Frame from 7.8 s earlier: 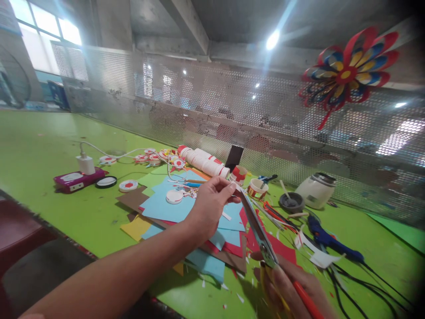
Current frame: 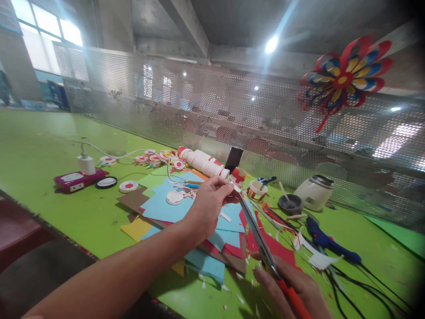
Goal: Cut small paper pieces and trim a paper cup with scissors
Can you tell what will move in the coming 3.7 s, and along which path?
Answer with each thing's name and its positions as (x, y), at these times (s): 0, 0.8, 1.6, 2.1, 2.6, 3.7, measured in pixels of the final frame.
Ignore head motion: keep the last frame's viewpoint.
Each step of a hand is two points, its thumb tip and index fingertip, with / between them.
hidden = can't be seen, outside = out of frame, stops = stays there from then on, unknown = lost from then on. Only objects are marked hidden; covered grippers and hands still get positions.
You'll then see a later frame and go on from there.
scissors with red and yellow handles: hidden hidden hidden (302, 236) (299, 242) (307, 249)
small white paper piece: (236, 188) (237, 188) (238, 187) (263, 223) (272, 243) (275, 245)
left hand: (236, 185)/(231, 189) (235, 185)/(231, 189) (238, 183)/(235, 188) (264, 222)/(257, 224) (278, 240)/(266, 242) (280, 240)/(270, 246)

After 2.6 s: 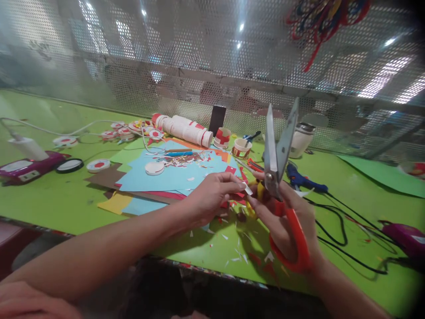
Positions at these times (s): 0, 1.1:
scissors with red and yellow handles: (273, 183) (280, 188)

